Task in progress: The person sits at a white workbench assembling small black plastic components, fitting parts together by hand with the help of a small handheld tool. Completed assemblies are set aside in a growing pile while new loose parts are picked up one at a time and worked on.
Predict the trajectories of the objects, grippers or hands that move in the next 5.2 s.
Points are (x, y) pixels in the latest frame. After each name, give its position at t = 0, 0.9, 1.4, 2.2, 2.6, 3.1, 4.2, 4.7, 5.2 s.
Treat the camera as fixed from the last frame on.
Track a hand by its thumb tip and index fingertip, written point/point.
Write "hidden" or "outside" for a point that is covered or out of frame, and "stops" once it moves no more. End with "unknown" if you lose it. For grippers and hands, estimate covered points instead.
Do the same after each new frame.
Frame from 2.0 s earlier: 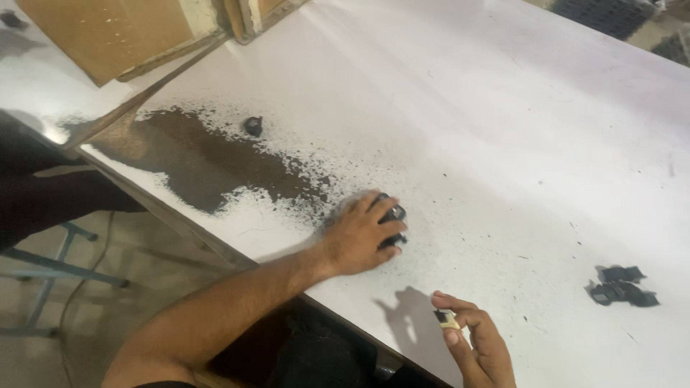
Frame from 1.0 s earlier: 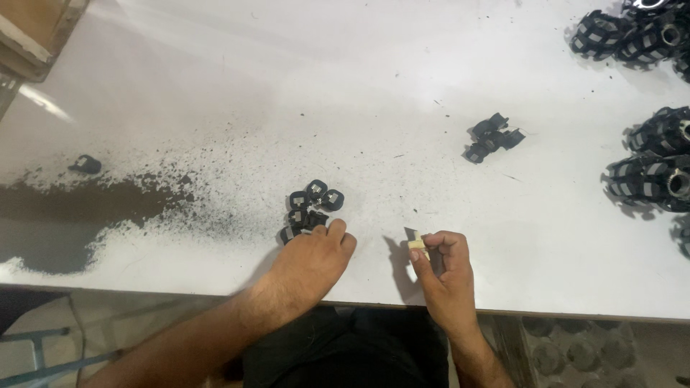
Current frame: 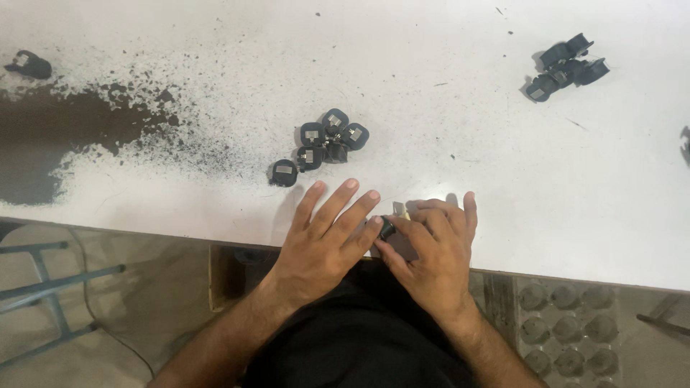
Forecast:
small knife with taped handle: (401, 212) (399, 260) (393, 257) (395, 262) (391, 253) (414, 212) (384, 220) (385, 219) (394, 214)
small black plastic bobbin: (385, 228) (382, 227) (382, 229) (383, 230) (382, 230) (377, 228) (362, 235) (361, 233) (369, 231)
left hand: (371, 241)/(376, 224) (373, 245)/(371, 236) (378, 245)/(377, 240) (371, 244)/(369, 240) (364, 247)/(367, 243) (356, 233)/(355, 217) (342, 245)/(342, 239) (350, 252)/(350, 244) (350, 241)/(343, 236)
right hand: (377, 244)/(391, 219) (389, 255)/(397, 250) (386, 259)/(394, 255) (393, 259)/(396, 261) (392, 253)/(392, 254) (400, 246)/(404, 224) (367, 259)/(377, 237) (366, 255)/(379, 236) (379, 250)/(387, 227)

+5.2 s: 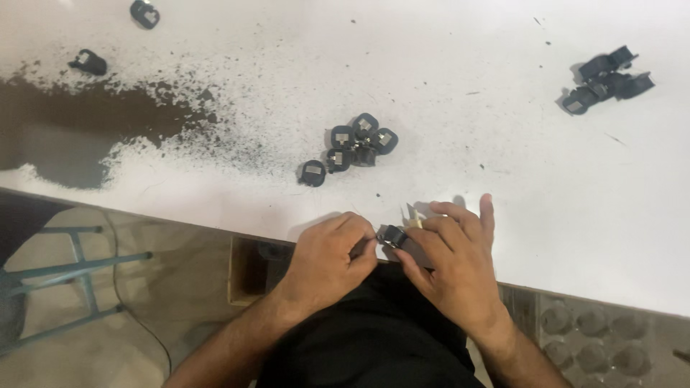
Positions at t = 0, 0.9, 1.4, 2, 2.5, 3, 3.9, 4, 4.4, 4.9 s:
small knife with taped handle: (417, 220) (411, 260) (470, 226) (429, 231) (426, 232) (432, 231) (430, 231) (430, 232) (436, 269) (419, 276)
small black plastic bobbin: (391, 236) (401, 237) (479, 181) stops
small black plastic bobbin: (313, 172) (313, 172) (314, 173) (410, 248) (401, 242) stops
left hand: (372, 244)/(366, 238) (386, 249)/(377, 250) (328, 185)/(308, 159) (409, 273)/(411, 233) (367, 271)/(365, 259) (393, 260)/(402, 240) (387, 253)/(392, 241) (387, 251)/(390, 244) (393, 255)/(390, 246) (394, 257)/(394, 248)
right hand: (400, 255)/(409, 233) (409, 266)/(410, 260) (472, 240)/(471, 236) (407, 267)/(419, 238) (397, 259)/(416, 242) (400, 258)/(418, 239) (397, 254)/(418, 239) (399, 253)/(419, 239) (421, 269)/(430, 263) (410, 268)/(418, 266)

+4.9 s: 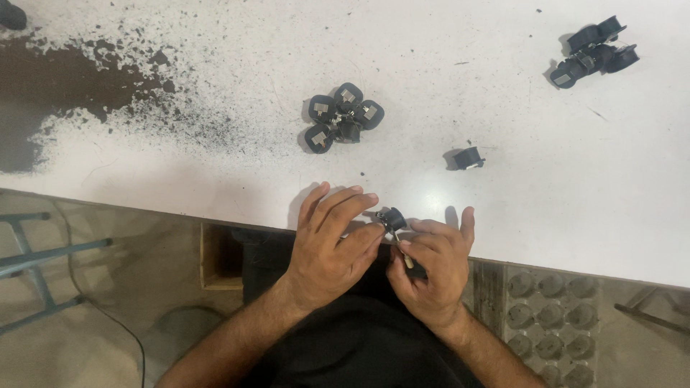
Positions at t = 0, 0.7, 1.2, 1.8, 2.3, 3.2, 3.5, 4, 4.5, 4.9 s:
small knife with taped handle: (405, 257) (406, 258) (405, 256) (404, 256) (399, 255) (408, 199) (407, 202) (403, 204) (419, 232) (406, 255)
left hand: (380, 237)/(380, 229) (378, 235)/(378, 228) (379, 236)/(379, 233) (378, 230)/(375, 230) (377, 231)/(378, 226) (366, 219)/(365, 210) (363, 227)/(363, 219) (369, 224)/(368, 214) (373, 232)/(362, 232) (376, 236)/(367, 233)
right hand: (395, 248)/(404, 246) (396, 248)/(404, 245) (396, 245)/(405, 243) (395, 247)/(403, 246) (393, 248)/(399, 249) (383, 231)/(396, 207) (384, 234)/(395, 212) (381, 240)/(394, 216) (405, 247)/(412, 241) (396, 249)/(407, 242)

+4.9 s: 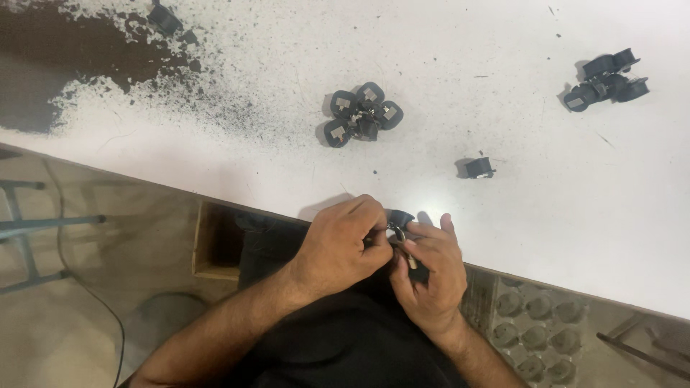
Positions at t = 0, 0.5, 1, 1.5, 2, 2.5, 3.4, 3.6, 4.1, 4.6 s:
small knife with taped handle: (409, 257) (411, 256) (482, 214) (418, 203) (422, 197) (424, 203) (428, 249) (412, 256) stops
small black plastic bobbin: (398, 223) (399, 223) (481, 189) stops
small black plastic bobbin: (337, 133) (337, 133) (337, 133) (386, 214) (414, 220) (407, 218) stops
left hand: (381, 235)/(373, 231) (382, 239)/(376, 236) (327, 168)/(313, 124) (396, 232)/(385, 207) (386, 238)/(411, 210) (381, 231)/(388, 218) (391, 235)/(392, 220) (391, 235)/(392, 224) (393, 238)/(395, 229) (387, 230)/(386, 225)
right hand: (399, 251)/(411, 244) (402, 253)/(408, 245) (479, 218)/(489, 211) (394, 243)/(409, 216) (403, 238)/(414, 206) (397, 236)/(411, 209) (418, 251)/(431, 246) (402, 252)/(417, 250) (400, 249)/(409, 245) (401, 251)/(410, 248)

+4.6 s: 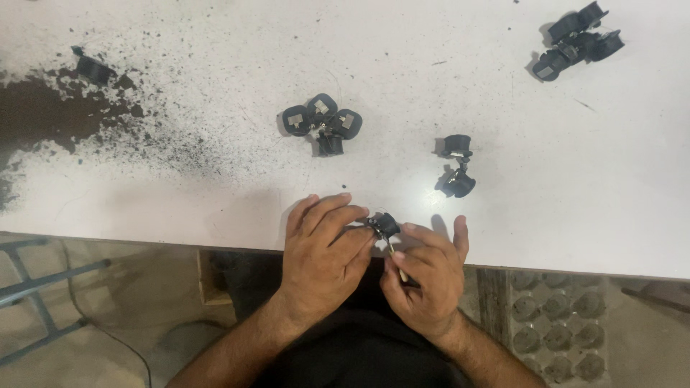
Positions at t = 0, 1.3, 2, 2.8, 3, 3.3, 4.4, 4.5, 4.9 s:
small knife with taped handle: (397, 263) (406, 211) (399, 215) (414, 219) (402, 265) (399, 270) (427, 223) (416, 215) (428, 218)
small black plastic bobbin: (384, 225) (386, 228) (382, 234) (384, 235) (387, 240) (388, 240) (488, 177) stops
small black plastic bobbin: (330, 144) (330, 144) (330, 144) (330, 144) (330, 144) (330, 144) (330, 144) (389, 227) (387, 233)
left hand: (370, 242)/(368, 236) (375, 236)/(370, 229) (367, 237)/(367, 229) (365, 246)/(354, 243) (369, 253)/(359, 251) (374, 257)/(364, 256) (348, 218)/(354, 205) (344, 229)/(355, 212) (344, 256)/(372, 210)
right hand: (389, 259)/(396, 257) (380, 247)/(394, 221) (378, 253)/(390, 226) (395, 253)/(402, 231) (396, 268)/(407, 262) (391, 265)/(398, 263) (424, 240)/(413, 226) (411, 241)/(402, 223) (416, 246)/(414, 226)

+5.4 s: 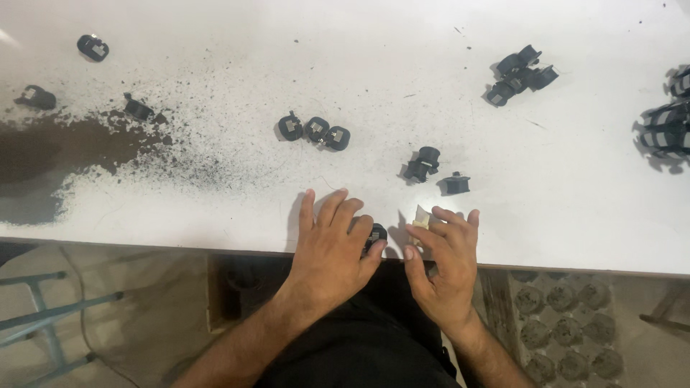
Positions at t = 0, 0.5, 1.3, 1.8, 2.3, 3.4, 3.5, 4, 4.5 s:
small knife with taped handle: (420, 222) (406, 218) (399, 260) (391, 263) (389, 264) (381, 260) (377, 244) (388, 211) (386, 218)
small black plastic bobbin: (375, 236) (384, 234) (380, 231) (379, 233) (379, 233) (370, 229) (367, 227) (365, 226) (364, 232)
left hand: (382, 247)/(366, 223) (375, 252)/(377, 239) (370, 248)/(366, 239) (369, 249)/(365, 244) (367, 243)/(365, 242) (355, 245)/(356, 236) (350, 245)/(345, 234) (346, 237)/(345, 226) (345, 243)/(349, 235)
right hand: (408, 249)/(408, 230) (386, 253)/(393, 226) (390, 258)/(401, 249) (384, 258)/(389, 251) (385, 259)/(389, 254) (377, 256)/(377, 250) (380, 256)/(380, 249) (370, 244)/(379, 217) (367, 250)/(377, 228)

